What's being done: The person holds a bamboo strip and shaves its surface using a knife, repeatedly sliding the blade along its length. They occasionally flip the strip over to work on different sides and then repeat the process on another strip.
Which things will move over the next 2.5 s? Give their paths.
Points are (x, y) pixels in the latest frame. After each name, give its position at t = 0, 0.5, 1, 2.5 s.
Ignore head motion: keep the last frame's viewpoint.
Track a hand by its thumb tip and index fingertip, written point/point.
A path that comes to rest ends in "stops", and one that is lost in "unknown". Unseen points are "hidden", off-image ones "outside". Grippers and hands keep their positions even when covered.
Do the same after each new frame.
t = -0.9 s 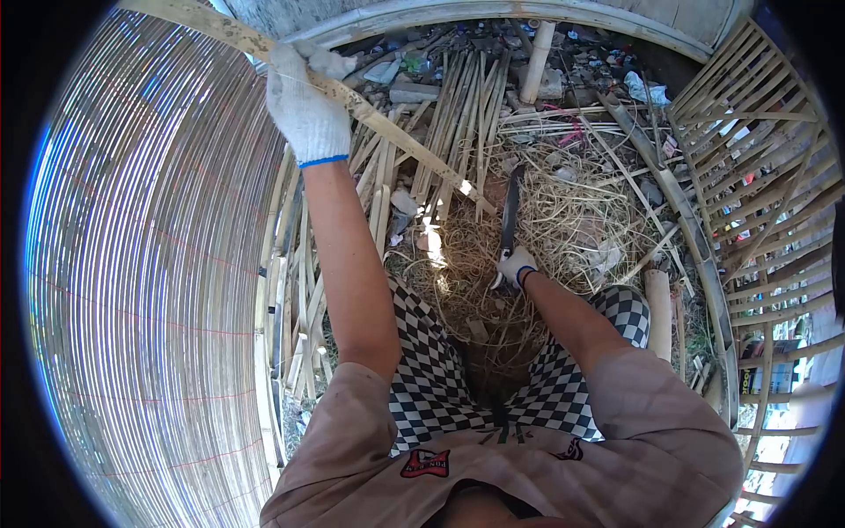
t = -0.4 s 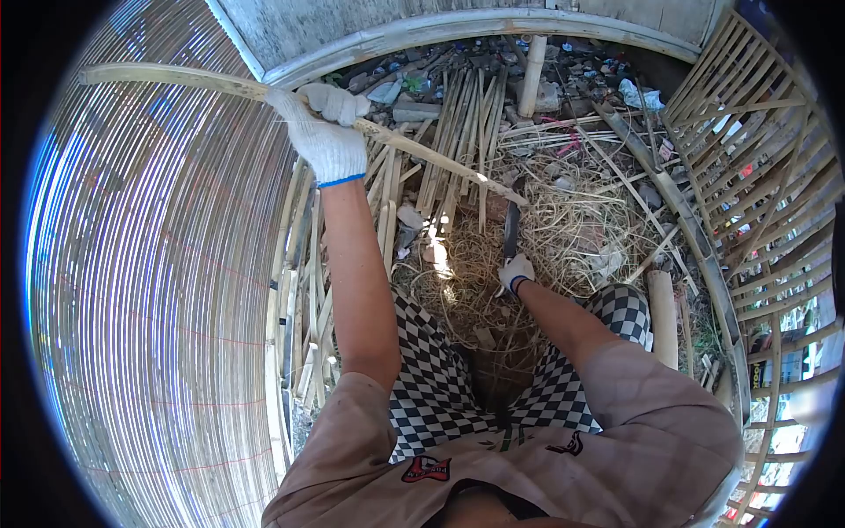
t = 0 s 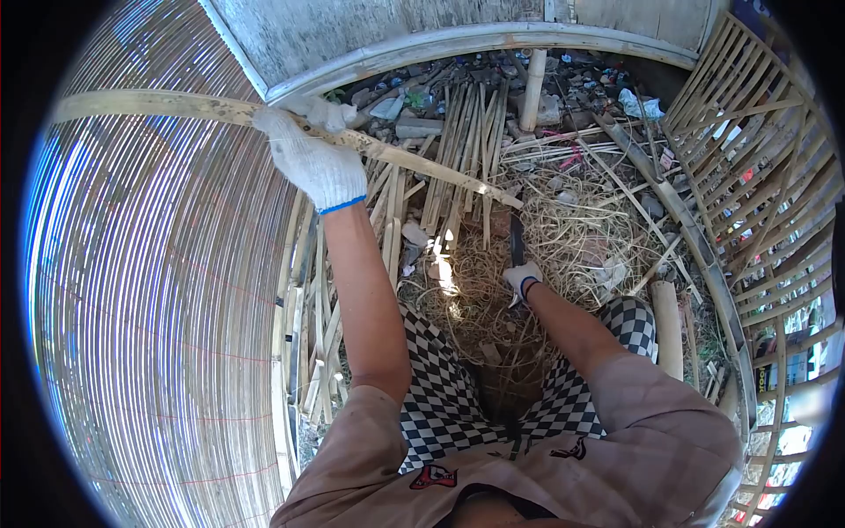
long flat bamboo strip: (363, 143) (353, 161) (408, 148) (385, 161)
large dark-bladed knife: (516, 246) (538, 192) (465, 143) (497, 202)
left hand: (248, 121)/(307, 114) (248, 131)/(292, 116) (308, 100)/(354, 108) (262, 120)/(314, 145)
right hand: (509, 272)/(517, 274) (527, 220)/(533, 216) (483, 204)/(487, 192) (486, 227)/(490, 227)

